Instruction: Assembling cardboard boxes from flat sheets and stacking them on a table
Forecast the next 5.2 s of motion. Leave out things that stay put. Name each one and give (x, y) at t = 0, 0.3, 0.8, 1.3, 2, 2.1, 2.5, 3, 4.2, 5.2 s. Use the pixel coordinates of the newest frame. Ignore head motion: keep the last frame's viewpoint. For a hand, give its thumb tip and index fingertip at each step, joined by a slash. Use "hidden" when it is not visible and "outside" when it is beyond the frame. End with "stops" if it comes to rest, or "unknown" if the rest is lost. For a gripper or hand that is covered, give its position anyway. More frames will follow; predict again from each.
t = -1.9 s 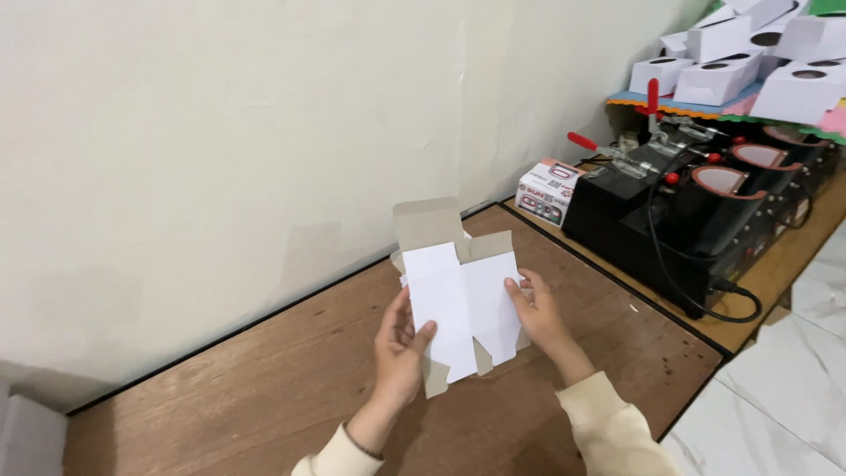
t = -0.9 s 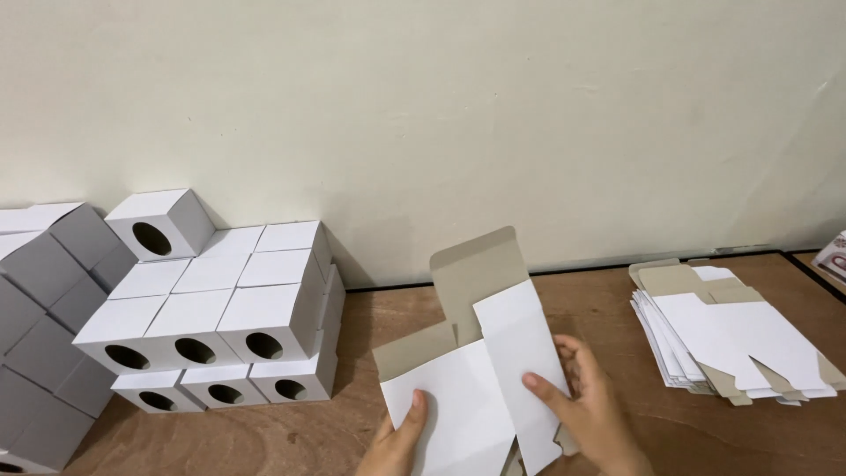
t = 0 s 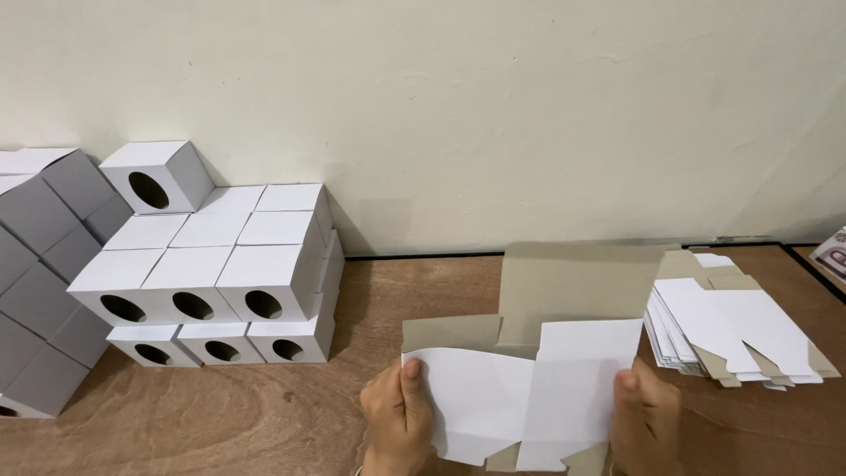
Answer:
white cardboard box blank with oval window: (531, 373) (546, 376) (537, 359) (555, 355) (563, 323) (555, 323) (579, 343) (540, 381) (536, 359) (602, 339)
left hand: (410, 368)/(417, 397) (426, 369)/(431, 393) (415, 365)/(417, 399) (433, 355)/(423, 395) (429, 349)/(429, 388) (425, 348)/(428, 380) (449, 362)/(428, 392) (414, 363)/(426, 366) (405, 374)/(395, 418) (448, 395)/(430, 440)
right hand: (630, 375)/(627, 410) (646, 367)/(646, 426) (631, 360)/(645, 413) (655, 365)/(661, 424) (658, 358)/(646, 406) (652, 363)/(643, 416) (666, 353)/(646, 397) (648, 370)/(619, 370) (637, 385)/(656, 444) (684, 384)/(682, 441)

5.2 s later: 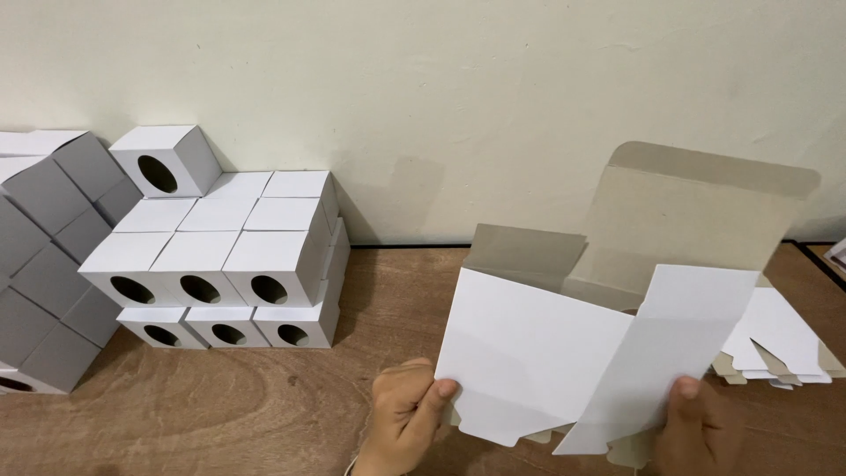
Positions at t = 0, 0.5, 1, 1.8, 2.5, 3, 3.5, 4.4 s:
white cardboard box blank with oval window: (605, 331) (572, 371) (566, 420) (569, 387) (595, 333) (582, 375) (554, 457) (545, 453)
left hand: (448, 382)/(430, 426) (446, 377)/(412, 410) (447, 433)/(444, 419) (428, 396)/(401, 428) (463, 416)/(425, 446) (456, 406)/(420, 432) (436, 416)/(435, 441) (486, 432)/(475, 433)
right hand: (688, 378)/(684, 434) (676, 381)/(676, 434) (661, 386)/(676, 446) (685, 404)/(677, 436) (670, 385)/(682, 447) (673, 387)/(648, 387) (634, 423)/(651, 450) (615, 431)/(595, 401)

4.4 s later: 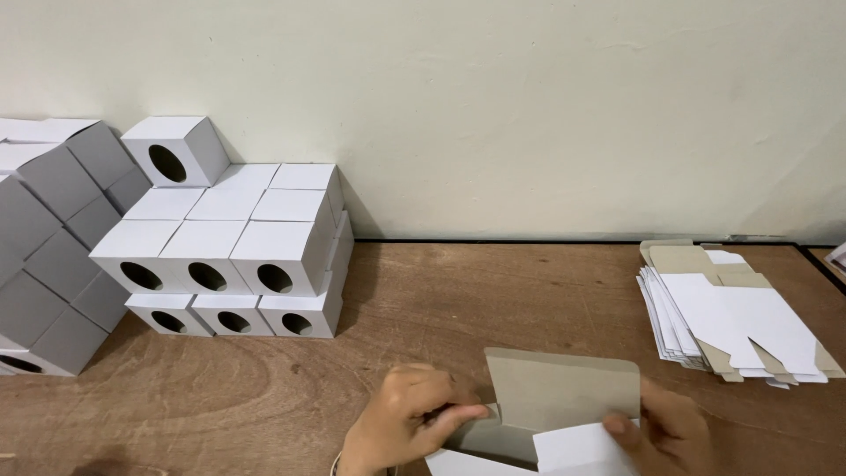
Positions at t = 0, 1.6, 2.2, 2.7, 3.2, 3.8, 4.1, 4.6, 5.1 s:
white cardboard box blank with oval window: (542, 436) (580, 321) (611, 333) (581, 346) (532, 355) (524, 382) (520, 356) (515, 305) (487, 323)
left hand: (486, 413)/(475, 414) (424, 372)/(417, 403) (461, 354)/(454, 348) (522, 469)/(507, 328) (470, 405)/(485, 379) (416, 367)/(409, 401) (406, 351)/(412, 372) (401, 339)/(406, 379) (484, 383)/(374, 283)
right hand: (610, 418)/(593, 390) (644, 394)/(658, 445) (634, 399)/(637, 374) (564, 419)/(560, 364) (639, 351)/(650, 324) (632, 384)/(648, 423) (624, 384)/(646, 430) (610, 386)/(644, 438) (547, 396)/(547, 398)

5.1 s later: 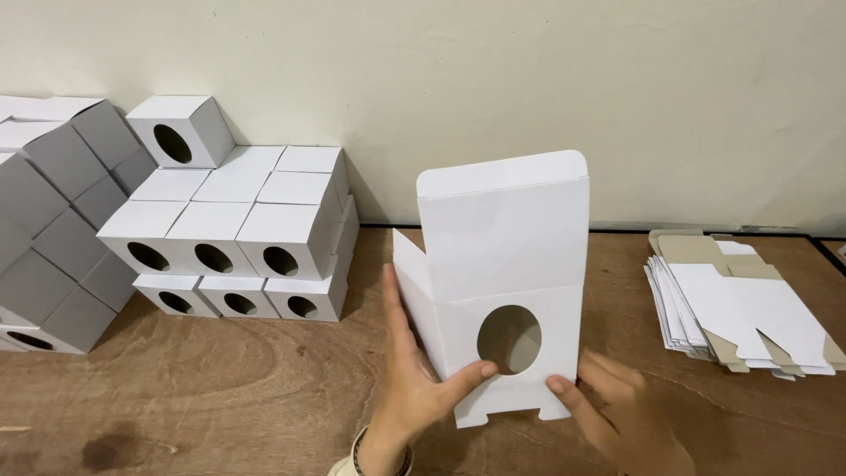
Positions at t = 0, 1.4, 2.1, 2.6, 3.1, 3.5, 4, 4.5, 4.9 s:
white cardboard box blank with oval window: (496, 307) (521, 394) (532, 396) (518, 401) (507, 410) (510, 425) (520, 438) (513, 445) (504, 438)
left hand: (493, 365)/(383, 265) (496, 347)/(498, 339) (504, 348)/(505, 323) (504, 383)/(496, 306) (497, 386)/(492, 301) (491, 396)/(504, 375) (501, 395)/(499, 401) (491, 398)/(491, 411) (482, 397)/(485, 405)
right hand: (554, 380)/(554, 383) (559, 358)/(563, 335) (567, 342)/(584, 304) (562, 361)/(538, 347) (522, 396)/(516, 340) (530, 409)/(520, 364) (525, 407)/(529, 392) (525, 399)/(548, 422) (523, 386)/(532, 411)

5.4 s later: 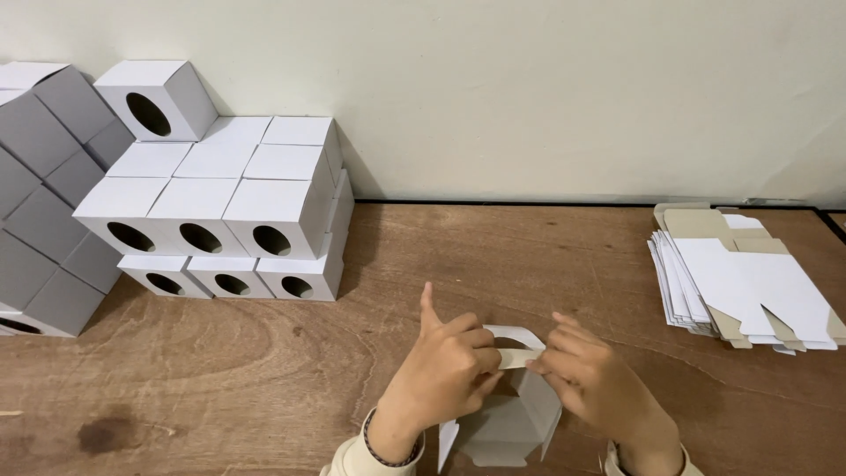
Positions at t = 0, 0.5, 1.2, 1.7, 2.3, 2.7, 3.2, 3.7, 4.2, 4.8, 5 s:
white cardboard box blank with oval window: (502, 399) (501, 400) (504, 390) (502, 368) (507, 376) (508, 388) (505, 391) stops
left hand: (496, 367)/(480, 378) (480, 362)/(470, 371) (472, 372)/(467, 368) (479, 347)/(468, 356) (493, 361)/(489, 367) (493, 362)/(496, 374) (486, 368)/(483, 365) (484, 355)/(480, 363) stops
right hand: (528, 368)/(542, 379) (523, 363)/(532, 373) (543, 356)/(528, 357) (544, 343)/(542, 341) (531, 355)/(530, 357) (522, 360)/(531, 371) (519, 365)/(531, 375) (537, 369)/(551, 376) (537, 366)/(549, 371) stops

